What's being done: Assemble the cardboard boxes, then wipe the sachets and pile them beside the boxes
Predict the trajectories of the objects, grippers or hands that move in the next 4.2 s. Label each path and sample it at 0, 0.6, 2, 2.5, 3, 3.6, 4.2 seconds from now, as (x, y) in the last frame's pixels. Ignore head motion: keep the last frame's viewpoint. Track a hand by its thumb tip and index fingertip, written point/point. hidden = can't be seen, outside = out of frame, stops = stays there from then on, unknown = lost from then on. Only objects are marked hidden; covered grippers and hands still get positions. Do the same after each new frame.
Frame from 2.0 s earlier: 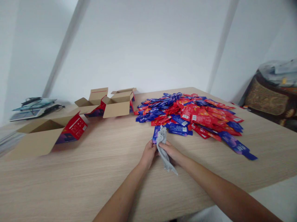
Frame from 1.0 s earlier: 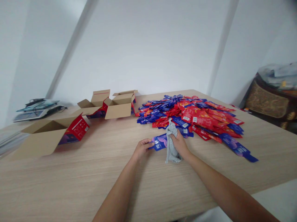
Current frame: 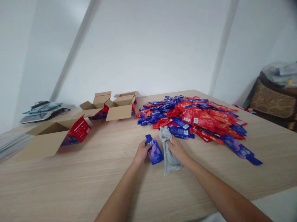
grey cloth: (169, 151) (172, 149) (175, 149) (172, 145) (160, 150) (167, 143) (164, 156)
blue sachet: (155, 150) (138, 143) (99, 145) stops
blue sachet: (180, 132) (180, 132) (176, 134) (156, 144) (158, 147) (159, 150) (155, 139)
left hand: (153, 144)/(152, 142) (143, 148)/(144, 142) (161, 132)/(168, 130) (150, 142)/(148, 135) unknown
right hand: (167, 140)/(164, 136) (165, 148)/(165, 148) (168, 148)/(158, 144) (172, 139)/(166, 133) (157, 152)/(152, 144) (168, 147)/(158, 139) (170, 152)/(162, 153)

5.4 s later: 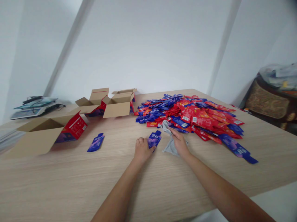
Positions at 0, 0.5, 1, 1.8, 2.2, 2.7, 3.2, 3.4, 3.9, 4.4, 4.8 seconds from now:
grey cloth: (171, 141) (163, 144) (163, 145) (168, 139) (165, 140) (168, 141) (160, 153) (160, 154) (170, 141) (155, 140) (155, 140)
blue sachet: (154, 140) (156, 148) (155, 148) (153, 140) (165, 150) (167, 152) (154, 136) (155, 135) (145, 141) (123, 136) (103, 136)
left hand: (156, 146)/(151, 140) (158, 149)/(159, 142) (152, 139)/(156, 137) (152, 139)/(154, 137) (165, 145)/(167, 141) (167, 145)/(168, 147) (154, 137)/(156, 138) (155, 138)/(156, 139) (145, 138)/(141, 134) (128, 140)/(127, 135) (105, 140)/(107, 135)
right hand: (172, 134)/(168, 128) (160, 146)/(155, 138) (163, 146)/(153, 140) (168, 139)/(161, 133) (165, 133)/(162, 133) (166, 133)/(163, 134) (157, 140)/(153, 140) (156, 142)/(153, 143) (171, 131)/(171, 133) (158, 155)/(153, 147) (158, 152)/(153, 147)

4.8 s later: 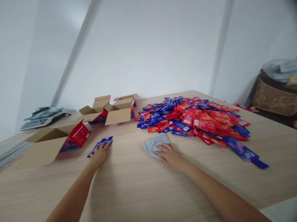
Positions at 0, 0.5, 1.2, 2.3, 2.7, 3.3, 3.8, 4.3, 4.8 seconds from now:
grey cloth: (156, 146) (158, 145) (159, 148) (155, 151) (166, 151) (158, 152) (158, 151) (167, 139) (164, 139)
red sachet: (154, 129) (151, 129) hidden (160, 142) (157, 140) (161, 142) (163, 141) (160, 152) (160, 157)
left hand: (108, 148)/(110, 142) (154, 133)/(156, 128) (162, 158)/(162, 150) (148, 145)/(157, 146) (156, 148)/(156, 141) (157, 154)/(159, 148) (156, 157)/(158, 148) (160, 158)/(155, 144) (161, 156)/(161, 151)
right hand: (160, 159)/(154, 153) (159, 159)/(154, 151) (161, 150)/(156, 147) (157, 158)/(148, 153) (172, 150)/(165, 149) (159, 159)/(151, 157) (160, 157)/(152, 153) (168, 147)/(163, 141) (167, 147)/(162, 141)

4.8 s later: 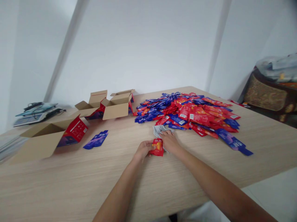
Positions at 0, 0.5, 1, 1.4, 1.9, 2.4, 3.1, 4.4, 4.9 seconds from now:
grey cloth: (161, 132) (152, 142) (162, 137) (162, 142) (167, 137) (158, 146) (163, 142) (167, 136) (171, 132)
red sachet: (157, 147) (151, 146) (151, 137) (158, 146) (160, 144) (152, 142) (157, 142) hidden (104, 137)
left hand: (157, 147)/(157, 143) (152, 143)/(153, 139) (153, 140)/(151, 139) (163, 145)/(162, 144) (161, 144)/(163, 143) (157, 141)/(161, 147) (160, 143)/(162, 152) unknown
right hand: (164, 140)/(159, 134) (157, 150)/(147, 149) (162, 134)/(158, 129) (161, 136)/(160, 132) (165, 131)/(163, 131) (154, 141)/(152, 139) (161, 132)/(159, 134) (169, 127)/(168, 125) (176, 124)/(173, 122)

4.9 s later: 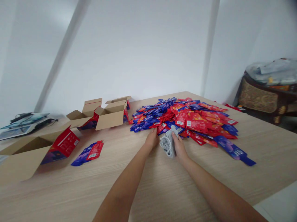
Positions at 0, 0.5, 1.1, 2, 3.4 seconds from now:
grey cloth: (168, 142) (164, 139) (164, 149) (162, 151) (157, 155)
red sachet: (160, 129) (152, 144) (155, 159) (152, 152) (151, 163)
left hand: (157, 136)/(158, 128) (150, 146)/(152, 147) (152, 155)/(152, 154) (149, 149)/(149, 149) (150, 150)/(153, 149)
right hand: (173, 133)/(170, 131) (166, 141)/(164, 133) (165, 145)/(163, 142) (160, 144)/(160, 145) (152, 150)/(151, 143)

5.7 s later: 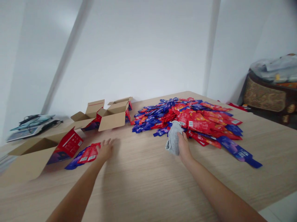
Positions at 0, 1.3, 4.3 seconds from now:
grey cloth: (174, 138) hidden (160, 164)
blue sachet: hidden (148, 133) (151, 152)
left hand: (113, 146)/(115, 140) (145, 135)/(145, 136) (157, 159)/(157, 152)

